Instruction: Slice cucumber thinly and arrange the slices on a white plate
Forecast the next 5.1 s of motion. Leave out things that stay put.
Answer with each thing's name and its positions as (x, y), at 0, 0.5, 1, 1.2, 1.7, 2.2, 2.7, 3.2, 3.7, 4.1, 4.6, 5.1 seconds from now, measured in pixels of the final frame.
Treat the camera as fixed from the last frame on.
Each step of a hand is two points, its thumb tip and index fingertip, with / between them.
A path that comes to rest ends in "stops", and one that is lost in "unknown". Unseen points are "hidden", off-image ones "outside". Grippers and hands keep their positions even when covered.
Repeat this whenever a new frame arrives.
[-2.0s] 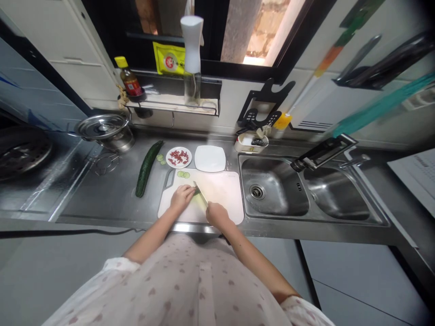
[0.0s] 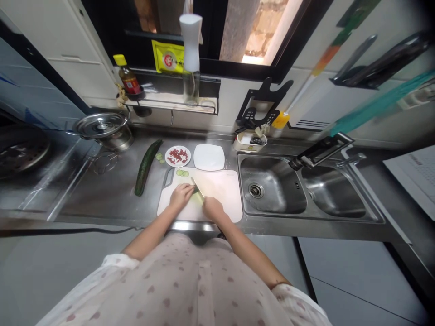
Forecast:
right hand: (207, 203)/(204, 203) (208, 206)/(205, 205) (208, 207)/(206, 207) (208, 205)/(205, 205) (208, 206)/(205, 205) (207, 205)/(204, 204) (206, 203)/(203, 203) (208, 209)/(206, 208) (208, 209)/(206, 209) (207, 205)/(204, 205) (207, 204)/(204, 205) (210, 211)/(208, 211)

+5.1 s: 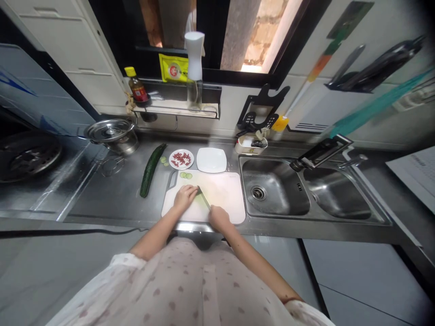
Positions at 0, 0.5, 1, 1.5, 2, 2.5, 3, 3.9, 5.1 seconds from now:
kitchen knife with black handle: (207, 202) (210, 203) (213, 202) (217, 200) (221, 205) (224, 204) (224, 203) (223, 202) (219, 193)
thin cucumber slice: hidden hidden (206, 195) (206, 192) (206, 195) (194, 179) (192, 177) stops
left hand: (197, 191)/(199, 188) (196, 190)/(198, 187) (195, 189)/(196, 186) (202, 187)/(202, 183) (205, 194)/(206, 194) (193, 178)/(192, 178) (190, 177)/(190, 175) (188, 176)/(188, 175) (196, 189)/(194, 186)
right hand: (213, 212)/(211, 212) (217, 213)/(215, 214) (223, 210)/(220, 210) (226, 207)/(224, 201) (228, 210)/(227, 203) (232, 211)/(230, 204) (232, 210)/(230, 203) (231, 208)/(229, 202) (227, 202)/(224, 201)

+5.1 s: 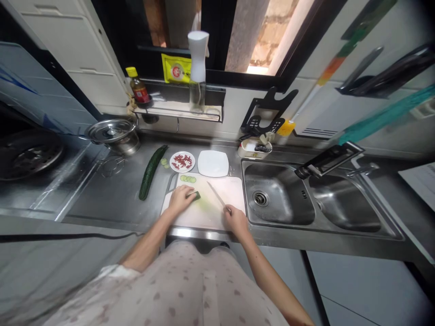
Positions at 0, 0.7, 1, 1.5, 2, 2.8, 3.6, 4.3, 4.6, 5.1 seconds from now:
kitchen knife with black handle: (220, 198) (217, 202) (211, 202) (207, 202) (206, 201) (205, 201) stops
left hand: (195, 194)/(194, 190) (197, 203)/(198, 194) stops
right hand: (227, 209)/(224, 208) (222, 210)/(221, 213) (216, 210)/(216, 212) (212, 209)/(211, 211) (211, 210)/(210, 211) (210, 210)/(209, 210) stops

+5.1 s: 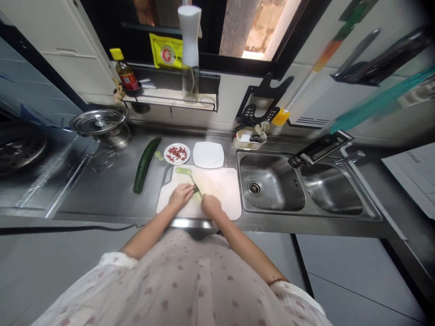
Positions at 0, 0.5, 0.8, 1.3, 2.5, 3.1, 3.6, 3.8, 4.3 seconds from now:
kitchen knife with black handle: (199, 191) (201, 195) (199, 192) (200, 193) (199, 192) (201, 194) (203, 199) (203, 200) (198, 190)
right hand: (205, 200)/(203, 200) (208, 205)/(206, 206) (206, 202)/(203, 201) (207, 204)/(204, 203) (206, 202)/(203, 202) (207, 205)/(205, 205) (209, 210)/(207, 210) (210, 211)/(208, 211) (204, 200)/(202, 199)

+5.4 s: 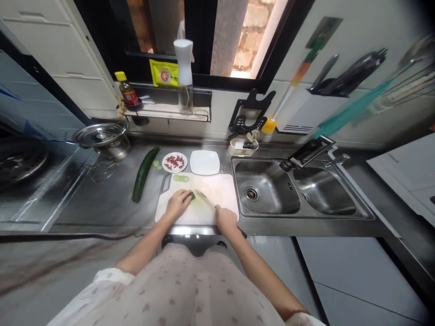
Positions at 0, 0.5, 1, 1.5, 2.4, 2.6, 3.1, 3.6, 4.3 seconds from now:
kitchen knife with black handle: (209, 202) (213, 202) (218, 202) (218, 202) (218, 201) (218, 201) (218, 201) (212, 198) (202, 196)
thin cucumber slice: (202, 196) (201, 195) (194, 188) (189, 180) stops
left hand: (191, 197)/(192, 192) (202, 194)/(201, 191) (193, 187)/(193, 186) (186, 179)/(188, 178) (187, 180)/(189, 181) (187, 180)/(189, 181) (183, 182)/(184, 181) (186, 190)/(186, 190) (190, 195)/(191, 194)
right hand: (220, 212)/(217, 211) (220, 209)/(220, 202) (224, 210)/(226, 205) (224, 210)/(225, 205) (225, 210)/(225, 204) (224, 209)/(225, 203) (224, 208)/(224, 205) (219, 205)/(218, 205) (205, 200)/(206, 204)

